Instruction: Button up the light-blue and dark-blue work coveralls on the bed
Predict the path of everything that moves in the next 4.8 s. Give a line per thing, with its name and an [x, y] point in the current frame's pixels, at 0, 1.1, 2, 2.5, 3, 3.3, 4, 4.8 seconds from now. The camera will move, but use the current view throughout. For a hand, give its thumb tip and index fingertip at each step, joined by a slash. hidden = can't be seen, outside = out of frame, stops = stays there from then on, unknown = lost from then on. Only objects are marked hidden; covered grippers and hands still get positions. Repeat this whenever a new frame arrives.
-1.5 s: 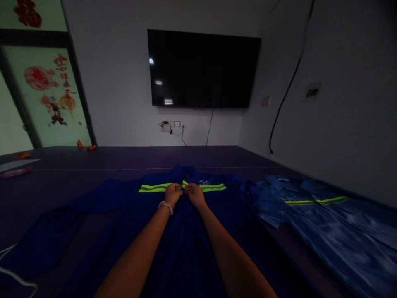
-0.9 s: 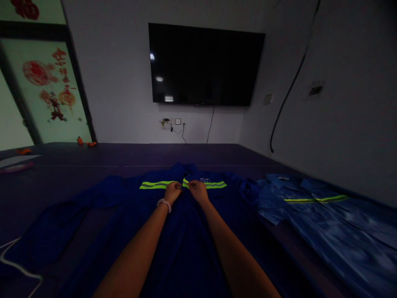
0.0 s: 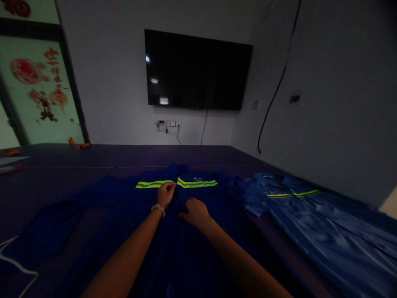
left hand: [175, 184]/[173, 192] [179, 206]/[180, 207] [180, 206]/[180, 207] [180, 207]/[180, 208] [179, 207]/[180, 208] [180, 206]/[179, 210] [178, 207]/[178, 207] [177, 208]/[177, 202]
right hand: [181, 215]/[187, 210] [187, 202]/[183, 206] [184, 203]/[182, 205] [184, 202]/[183, 206] [182, 207]/[182, 208] stops

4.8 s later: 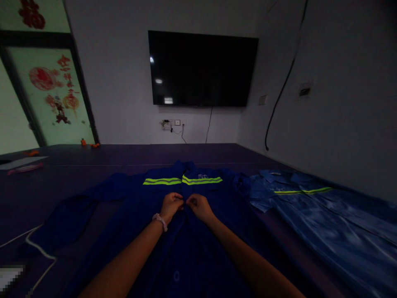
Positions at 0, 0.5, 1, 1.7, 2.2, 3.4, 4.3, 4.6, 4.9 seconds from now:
dark-blue work coverall with neon stripes: [185, 216] [186, 216] [187, 224] [186, 225] [186, 225] [189, 228] stops
left hand: [183, 203]/[183, 198] [185, 206]/[184, 200] [186, 230]/[181, 223] [170, 236]/[174, 233] [170, 222]/[170, 222] [188, 245]/[186, 243] [188, 237]/[189, 239] stops
right hand: [188, 203]/[186, 204] [190, 203]/[186, 201] [189, 192]/[191, 195] [198, 230]/[195, 234] [195, 226]/[196, 234] [197, 224]/[197, 229] [195, 228]/[193, 234] [194, 231]/[191, 238] [195, 234]/[191, 238]

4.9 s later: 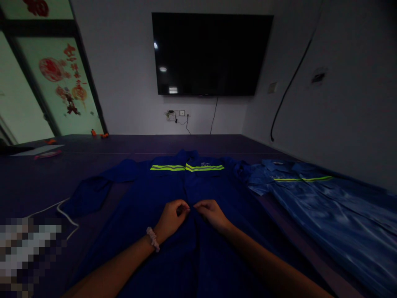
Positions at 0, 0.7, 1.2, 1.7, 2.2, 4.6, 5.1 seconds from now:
dark-blue work coverall with neon stripes: [191, 204] [191, 204] [190, 204] [189, 203] [190, 203] [187, 211] [187, 213]
right hand: [196, 209]/[193, 212] [191, 213]/[192, 217] [192, 215]/[191, 217] [191, 210]/[192, 215] [192, 209]/[193, 214] outside [194, 252]/[210, 261]

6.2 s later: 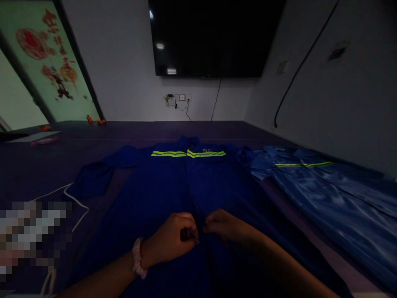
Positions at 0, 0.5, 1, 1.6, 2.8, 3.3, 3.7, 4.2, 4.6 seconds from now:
left hand: [195, 242]/[198, 243] [197, 241]/[198, 243] [198, 241]/[199, 243] [194, 238]/[199, 240] [197, 239]/[193, 237] stops
right hand: [204, 230]/[213, 234] [200, 229]/[208, 241] [208, 240]/[204, 245] [207, 241]/[203, 243] [206, 242]/[204, 245] [208, 243]/[205, 246] [203, 242]/[203, 243] [203, 240]/[199, 241] [207, 246]/[200, 243]

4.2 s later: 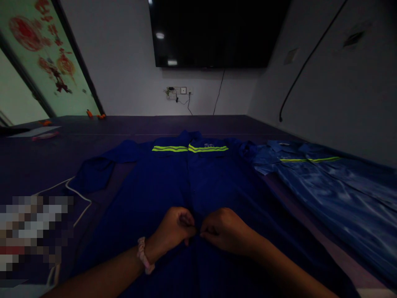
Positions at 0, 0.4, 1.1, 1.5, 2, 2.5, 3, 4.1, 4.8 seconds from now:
dark-blue work coverall with neon stripes: [192, 188] [191, 187] [191, 187] [191, 187] [192, 188] [192, 188] [192, 188] [192, 194] [193, 197]
left hand: [195, 232]/[194, 228] [196, 235]/[195, 229] [194, 238]/[195, 230] [195, 237]/[194, 230] [194, 237]/[195, 231] [196, 237]/[197, 230] [203, 241]/[197, 223] [182, 258]/[188, 265] outside
right hand: [205, 234]/[201, 236] [209, 240]/[202, 237] [203, 238]/[201, 238] [211, 234]/[210, 237] [207, 234]/[202, 235] [202, 230]/[201, 232] [200, 230]/[200, 232] [220, 254]/[217, 254] outside

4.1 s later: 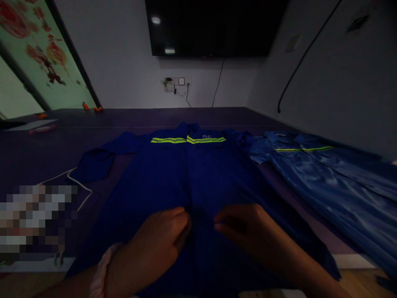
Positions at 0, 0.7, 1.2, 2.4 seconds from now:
left hand: [181, 234]/[186, 239] [192, 277]/[200, 274] [196, 264]/[204, 271] [196, 263]/[206, 273]
right hand: [215, 229]/[212, 230] [214, 274]/[209, 275] [213, 270]/[212, 274] [213, 264]/[208, 266]

